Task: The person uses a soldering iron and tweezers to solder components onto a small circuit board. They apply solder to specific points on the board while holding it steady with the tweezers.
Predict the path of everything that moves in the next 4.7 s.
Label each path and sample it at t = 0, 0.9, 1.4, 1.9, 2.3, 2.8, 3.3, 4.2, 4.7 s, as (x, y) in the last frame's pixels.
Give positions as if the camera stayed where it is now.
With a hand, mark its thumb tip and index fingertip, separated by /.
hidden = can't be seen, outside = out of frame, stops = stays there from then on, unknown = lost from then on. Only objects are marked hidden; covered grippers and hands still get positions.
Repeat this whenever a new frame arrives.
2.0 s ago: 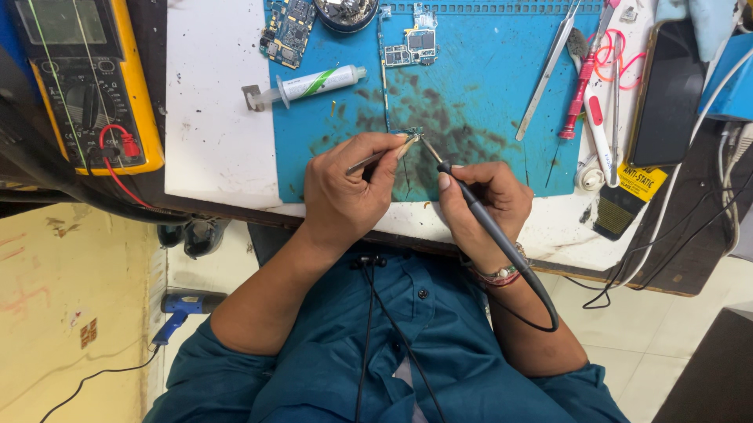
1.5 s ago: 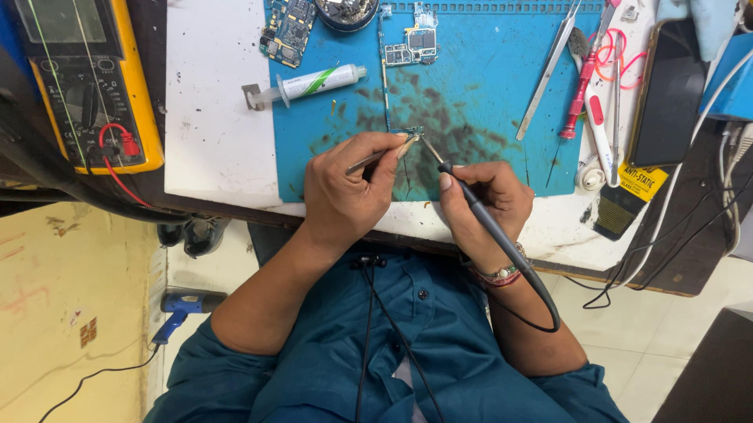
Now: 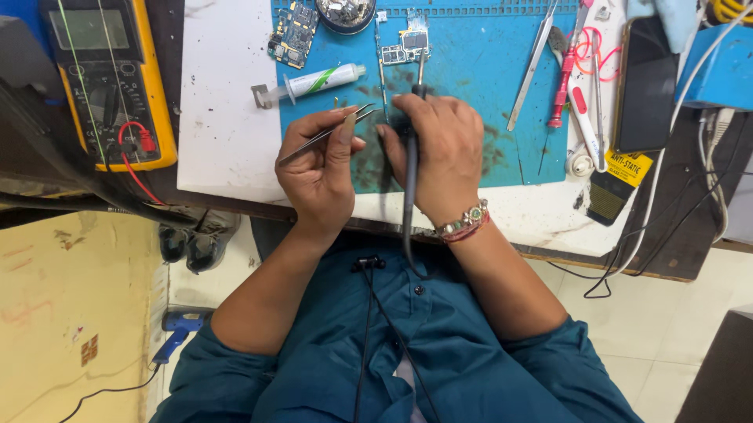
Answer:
black soldering iron: (413, 147) (403, 173) (449, 181) (515, 149) (459, 175) stops
curved metal tweezers: (325, 134) (294, 172) (328, 131) (352, 113) (362, 114) stops
C-shaped phone circuit board: (400, 53) (378, 130) (395, 180) (406, 175) stops
left hand: (346, 129)/(343, 117) (307, 163)/(297, 152) (355, 128)/(348, 114) (377, 109)/(376, 98) (382, 111)/(382, 99) stops
right hand: (389, 129)/(401, 105) (388, 171)/(384, 127) (424, 151)/(442, 136) (492, 110)/(484, 83) (431, 146)/(442, 141) stops

